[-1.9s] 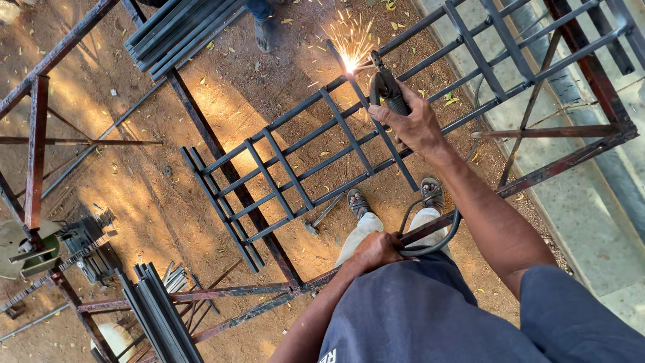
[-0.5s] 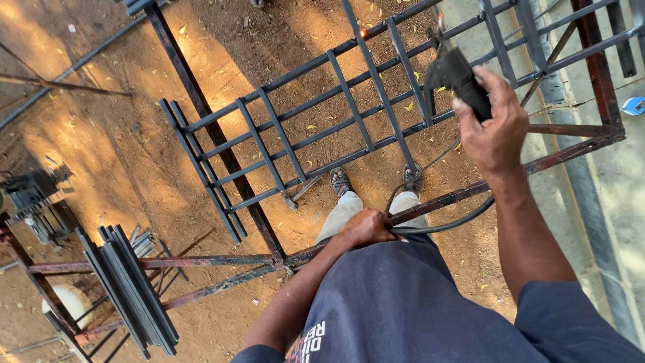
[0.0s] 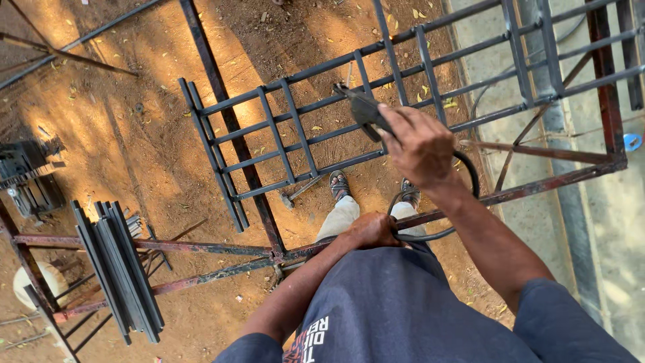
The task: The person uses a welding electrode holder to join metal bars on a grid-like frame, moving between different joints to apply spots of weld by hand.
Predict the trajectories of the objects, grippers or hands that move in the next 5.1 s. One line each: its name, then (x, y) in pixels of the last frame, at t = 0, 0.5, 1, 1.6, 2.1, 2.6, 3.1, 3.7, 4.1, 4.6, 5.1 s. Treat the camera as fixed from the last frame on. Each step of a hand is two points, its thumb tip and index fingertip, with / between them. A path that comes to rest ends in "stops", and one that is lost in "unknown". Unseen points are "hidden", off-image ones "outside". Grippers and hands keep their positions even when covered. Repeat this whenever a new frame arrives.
black welding electrode holder: (367, 111) (356, 97) (394, 115) (439, 105) (437, 100) (409, 120) (376, 129) (368, 130) stops
left hand: (403, 247)/(393, 235) (405, 248)/(393, 236) (402, 249)/(394, 238) (388, 243)/(392, 232) (376, 238)/(377, 234) (370, 237)/(373, 229) (378, 236)/(374, 229) stops
right hand: (385, 131)/(386, 105) (375, 117)/(375, 92) (405, 134)/(417, 112) (449, 110)/(435, 108) (428, 130)/(430, 114) (399, 151)/(419, 119) (393, 162)/(382, 132) (400, 159)/(371, 134) (399, 157)/(374, 131) (389, 158)/(373, 131) (391, 158)/(374, 130)

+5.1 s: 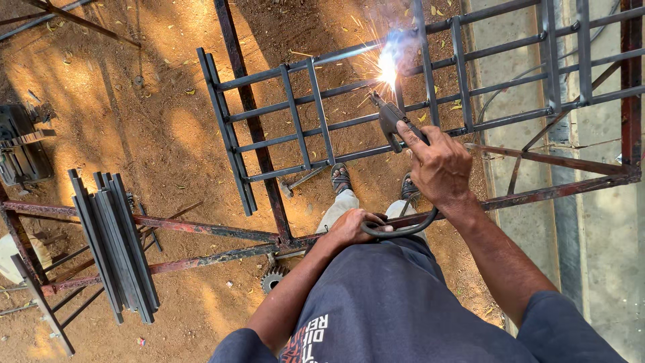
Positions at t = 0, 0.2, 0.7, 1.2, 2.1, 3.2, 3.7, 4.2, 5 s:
black welding electrode holder: (393, 120) (393, 120) (429, 123) (438, 151) (428, 146) (428, 150) (441, 158) (417, 198) (424, 187)
left hand: (390, 232)/(382, 226) (390, 231)/(383, 227) (390, 231)/(385, 225) (389, 230)/(383, 226) (388, 229)/(383, 221) (390, 231)/(384, 222) (387, 238)/(382, 228) (389, 246)/(382, 236) (386, 244)/(380, 235)
right hand: (413, 153)/(400, 125) (413, 152)/(401, 125) (424, 155)/(442, 122) (429, 177)/(442, 152) (419, 174)/(438, 150) (421, 178)/(440, 148) (440, 188)/(457, 165) (420, 221)/(435, 199) (422, 209)/(426, 191)

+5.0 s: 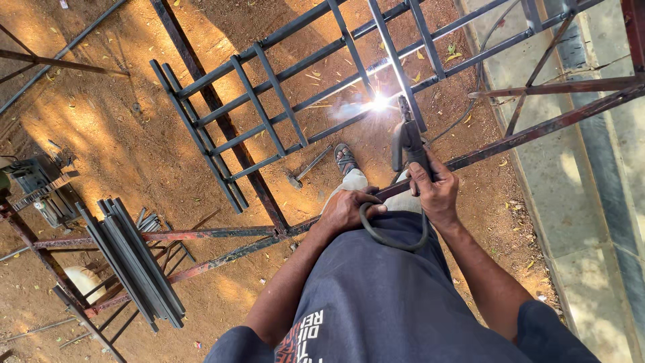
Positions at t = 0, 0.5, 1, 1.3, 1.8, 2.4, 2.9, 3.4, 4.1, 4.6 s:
black welding electrode holder: (410, 141) (412, 142) (414, 142) (416, 141) (378, 52) (336, 11) (332, 6) (331, 5) (332, 1) outside
left hand: (384, 211)/(378, 203) (385, 213)/(379, 203) (385, 212)/(380, 204) (386, 212)/(381, 204) (388, 209)/(386, 197) (397, 195)/(387, 187) (391, 193)/(383, 187) (393, 195)/(385, 188) (391, 192)/(383, 186) (404, 197)/(392, 187)
right hand: (412, 166)/(414, 145) (414, 167)/(415, 146) (417, 164)/(412, 160) (420, 165)/(415, 153) (402, 91)/(409, 52) (364, 39)/outside (357, 34)/outside (356, 36)/outside (354, 33)/outside outside

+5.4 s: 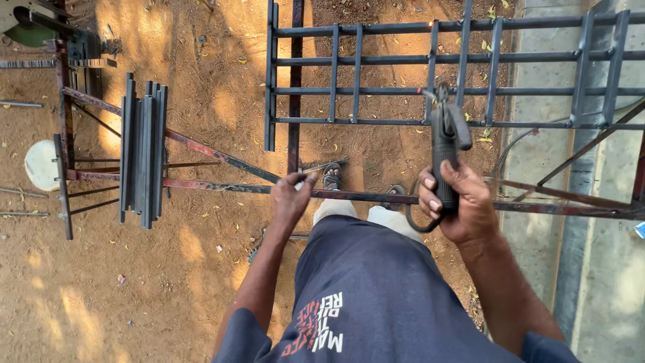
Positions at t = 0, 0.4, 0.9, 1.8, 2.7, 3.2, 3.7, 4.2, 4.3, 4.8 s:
black welding electrode holder: (444, 136) (372, 68) (356, 62) (344, 70) (347, 61) (349, 63) (349, 63) (348, 63) (356, 62) (374, 95)
small shiny teal-white piece: (299, 186) (233, 150) hidden hidden hidden hidden hidden hidden hidden hidden
left hand: (316, 175)/(307, 176) (248, 140)/(240, 141) (308, 178)/(315, 163) (327, 186)/(327, 187) (332, 180)/(330, 183) (332, 179)/(332, 182) (333, 180)/(333, 183) (332, 179)/(332, 183) (330, 181)/(333, 183) (323, 195)/(327, 194)
right hand: (451, 161)/(437, 150) (390, 80)/(367, 83) (364, 71)/(346, 68) (352, 102)/(352, 69) (357, 96)/(353, 63) (360, 99)/(356, 65) (359, 97)/(357, 64) (356, 94)/(362, 64) (356, 91)/(371, 65) (365, 119)/(370, 112)

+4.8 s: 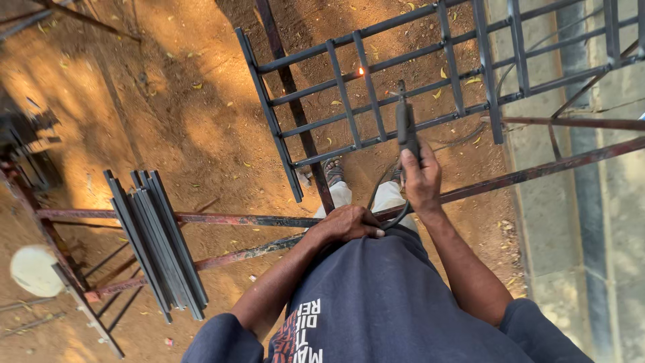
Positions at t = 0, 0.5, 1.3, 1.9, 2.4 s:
right hand: (406, 152)/(404, 139) (394, 158)/(402, 141) (398, 160)/(407, 142) (403, 160)/(413, 142) (405, 161)/(416, 142)

